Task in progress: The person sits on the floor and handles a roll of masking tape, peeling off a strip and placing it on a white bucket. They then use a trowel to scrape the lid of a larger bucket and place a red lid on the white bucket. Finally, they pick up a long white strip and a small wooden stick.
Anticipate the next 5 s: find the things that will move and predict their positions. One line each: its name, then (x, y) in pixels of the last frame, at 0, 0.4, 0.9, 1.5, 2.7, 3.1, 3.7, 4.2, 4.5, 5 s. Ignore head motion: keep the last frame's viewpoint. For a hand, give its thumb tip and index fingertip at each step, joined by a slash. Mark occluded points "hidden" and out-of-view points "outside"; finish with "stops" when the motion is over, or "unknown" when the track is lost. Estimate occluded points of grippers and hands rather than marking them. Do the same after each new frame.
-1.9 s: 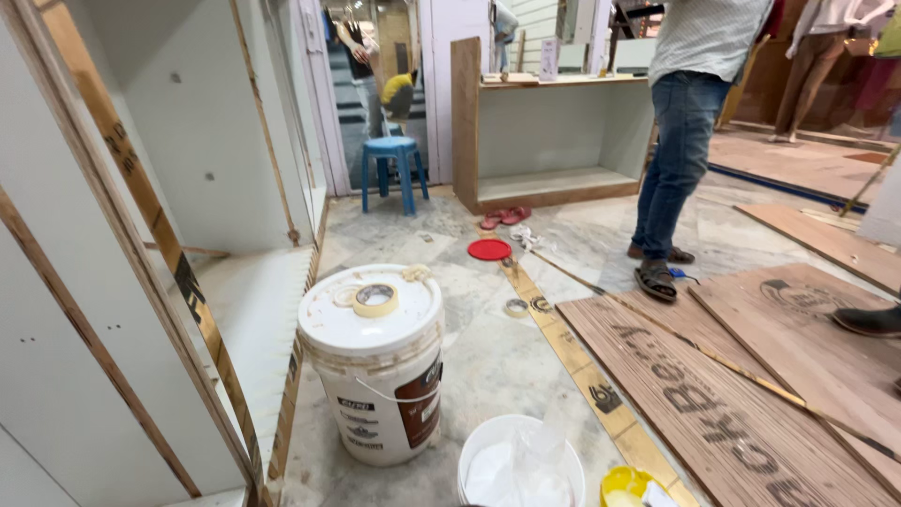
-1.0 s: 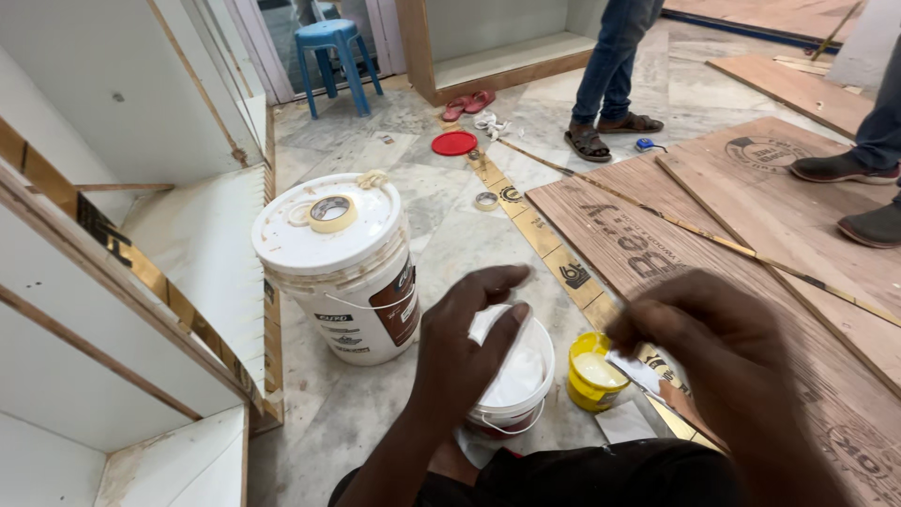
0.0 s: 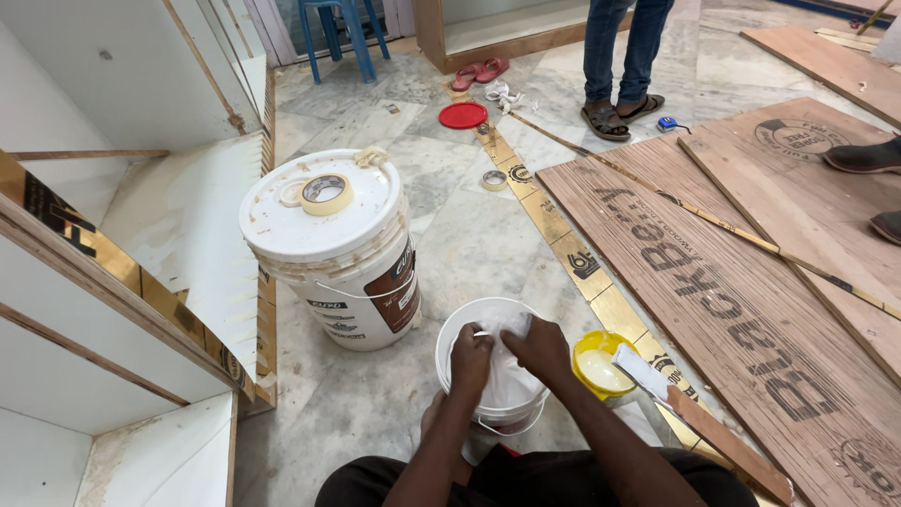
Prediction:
clear plastic bag of white adhesive: (503, 366) (498, 358) (499, 368) (507, 370) (564, 381) (523, 364) (498, 371) (503, 370) (508, 375) (512, 364)
left hand: (493, 344)/(488, 329) (498, 344)/(495, 335) (501, 354)/(510, 337) (502, 362)/(506, 337) (565, 363)/(574, 340) (528, 350)/(530, 331) (515, 370)/(513, 339) (502, 373)/(497, 340) (499, 367)/(498, 356) (495, 355)/(490, 349)
right hand: (502, 336)/(517, 338) (499, 337)/(507, 327) (519, 361)/(507, 345) (514, 340)/(513, 339) unknown

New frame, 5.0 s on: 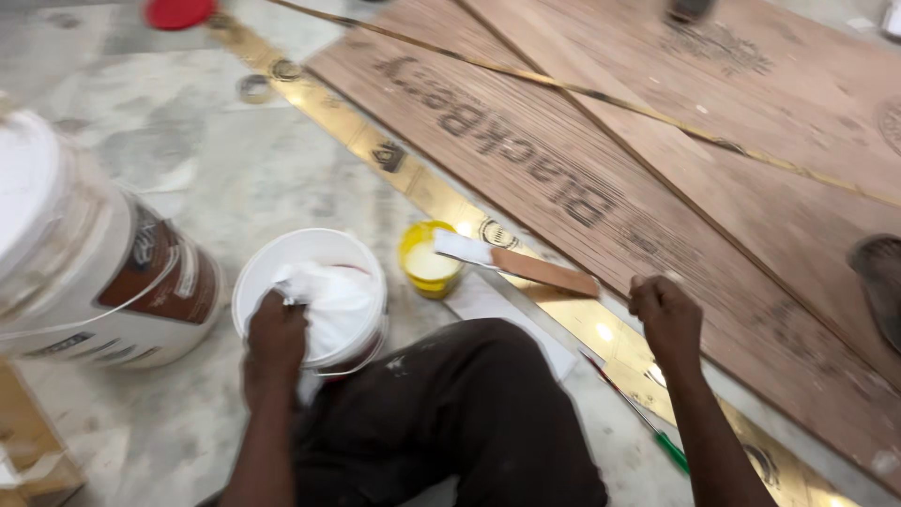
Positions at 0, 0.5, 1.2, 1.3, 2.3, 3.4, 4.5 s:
roll of cream masking tape: outside outside outside outside (316, 201) (308, 242) (287, 230)
clear plastic bag of white adhesive: (324, 306) (331, 309) (298, 283) (345, 295) (330, 296) (334, 296) (321, 293)
left hand: (303, 305)/(296, 301) (301, 306)/(295, 303) (343, 293)/(334, 278) (341, 287)/(329, 277) (323, 273)/(304, 262) (322, 301)/(318, 272) (314, 286)/(289, 253)
right hand: (627, 288)/(625, 304) (475, 249)/(475, 242) outside (25, 131)/(13, 125) (326, 233)/(321, 210) (297, 202)/(314, 208) (293, 200)/(284, 196)

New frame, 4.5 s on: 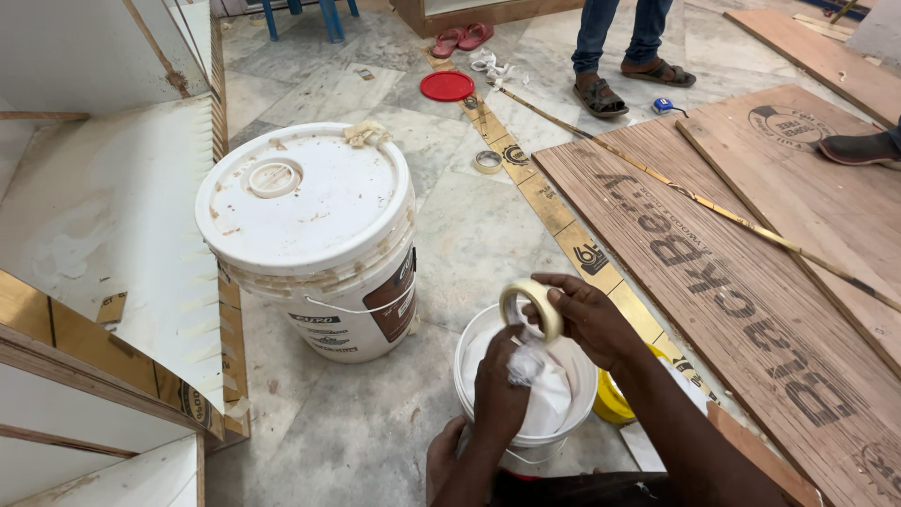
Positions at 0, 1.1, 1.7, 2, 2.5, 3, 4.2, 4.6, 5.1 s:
roll of cream masking tape: (529, 311) (525, 315) (526, 318) (521, 330) (534, 329) (548, 332) (557, 349) (528, 349) (536, 356)
clear plastic bag of white adhesive: (535, 380) (529, 384) (527, 384) (529, 386) (536, 387) (529, 384) (507, 378) (520, 397) (525, 405)
left hand: (529, 371)/(523, 331) (526, 351)/(509, 334) (527, 353)/(510, 332) (526, 357)/(520, 346) (528, 378)/(532, 356) (526, 359)/(522, 336) (501, 365)/(479, 340) (491, 395)/(504, 377) (486, 401)/(505, 381)
right hand: (550, 289)/(533, 280) (542, 337)/(548, 325) (539, 352)/(544, 337) (548, 345)/(543, 327) (538, 313)/(537, 307) (561, 298)/(569, 298) (542, 331)/(547, 326) (506, 335)/(507, 334) (510, 350)/(503, 342)

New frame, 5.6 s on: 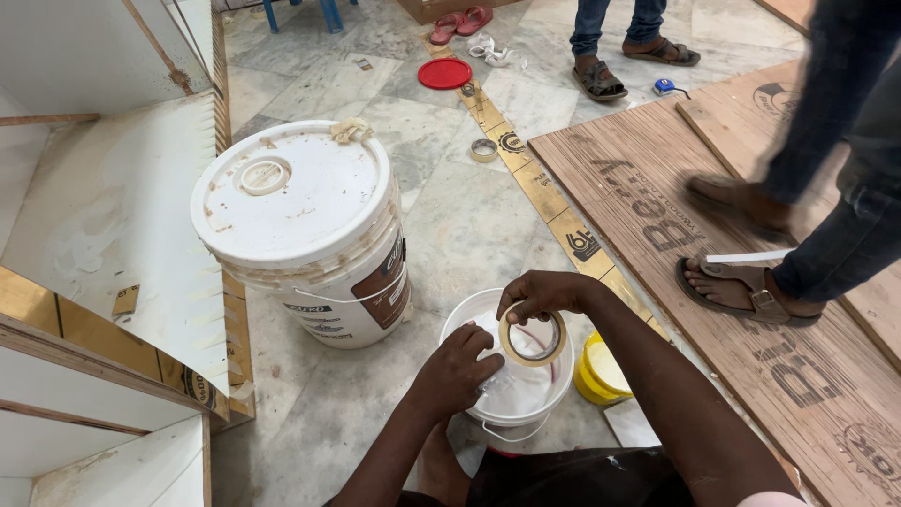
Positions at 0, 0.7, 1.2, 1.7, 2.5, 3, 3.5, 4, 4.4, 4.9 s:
roll of cream masking tape: (532, 334) (517, 328) (525, 356) (435, 340) (463, 311) (460, 305) (536, 378) (514, 418) (511, 406) (479, 470)
clear plastic bag of white adhesive: (512, 379) (509, 370) (492, 340) (512, 361) (514, 363) (508, 355) (493, 348) stops
left hand: (483, 376)/(496, 363) (477, 375)/(491, 358) (487, 330)/(465, 313) (501, 322)/(501, 313) (501, 366)/(501, 365) (492, 381)/(493, 377) (481, 339)/(459, 324) (480, 342)/(465, 331) (477, 330)/(460, 323) (478, 315)/(464, 304)
right hand: (507, 325)/(504, 319) (491, 326)/(485, 320) (520, 328)/(518, 329) (452, 358)/(452, 348) (526, 327)/(521, 332) (458, 291)/(464, 287) (543, 363)/(538, 342) (510, 371)/(496, 370) (503, 359)/(500, 371) (493, 411)/(486, 425)

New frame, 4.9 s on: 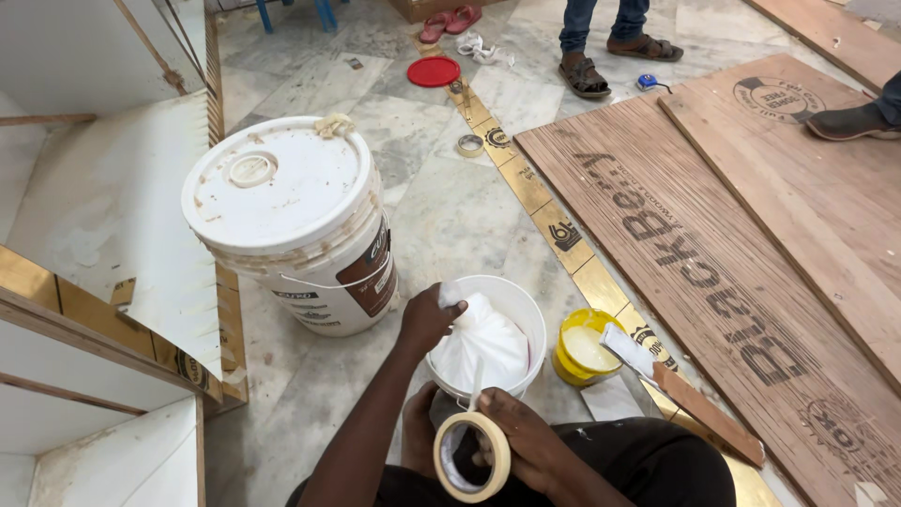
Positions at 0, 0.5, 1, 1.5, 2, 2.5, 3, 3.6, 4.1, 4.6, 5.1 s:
roll of cream masking tape: (472, 456) (511, 446) (520, 433) (555, 415) (552, 369) (549, 331) (535, 321) (497, 295) (490, 299) (479, 301) (487, 311)
clear plastic bag of white adhesive: (477, 339) (481, 340) (482, 342) (484, 349) (485, 342) (479, 346) (480, 347) (495, 351) (500, 346) stops
left hand: (466, 306)/(453, 296) (475, 331)/(466, 315) (466, 326)/(475, 314) (471, 320)/(476, 316) (471, 326)/(470, 306) (469, 310)/(470, 311) (466, 312)/(469, 311) (478, 334)/(486, 331) (489, 339)/(492, 323) (499, 328)/(477, 320) (498, 328)/(469, 318)
right hand: (483, 399)/(477, 412) (522, 396)/(515, 404) (536, 385)/(526, 387) (556, 365)/(551, 370) (502, 340)/(515, 335) (492, 328)/(499, 319) (492, 333)/(501, 312) (514, 312)/(480, 300) (518, 314)/(491, 309) (481, 304)/(489, 305) (482, 311)/(496, 309)

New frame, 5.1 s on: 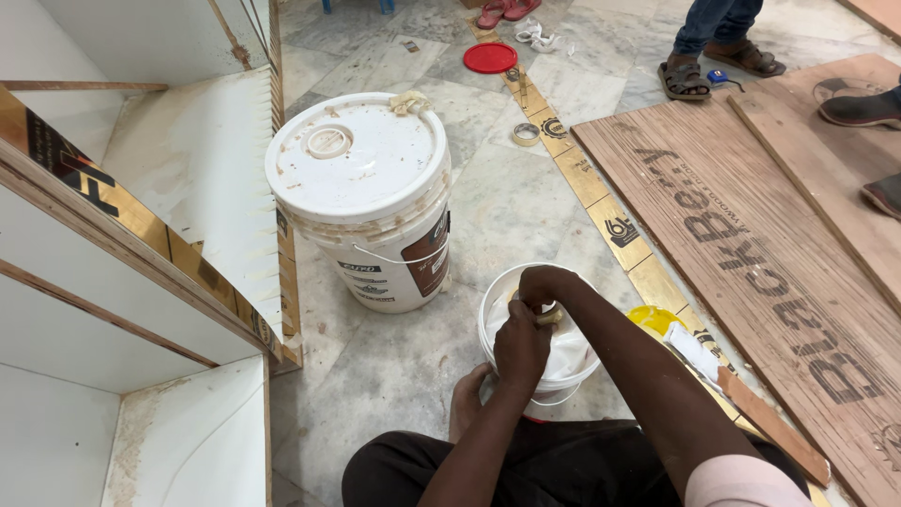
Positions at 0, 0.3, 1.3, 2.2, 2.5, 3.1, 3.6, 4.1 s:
roll of cream masking tape: (535, 308) (531, 304) (555, 337) (555, 319) (571, 295) (576, 308) (629, 333) (632, 356)
clear plastic bag of white adhesive: (558, 348) (559, 347) (525, 351) (531, 339) (536, 340) (538, 340) (540, 333) (543, 328)
left hand: (553, 326)/(525, 312) (557, 334)/(539, 325) (532, 311)/(539, 302) (535, 316)/(525, 294) (539, 323)/(527, 293) (539, 318)/(526, 304) (534, 294)/(499, 261) (530, 311)/(508, 281)
right hand: (529, 308)/(544, 307) (519, 288)/(535, 297) (580, 373)/(570, 343) (554, 344)/(548, 290) (549, 314)/(544, 295) (562, 276)/(559, 280) (638, 323)/(637, 309) (643, 367)/(647, 345)

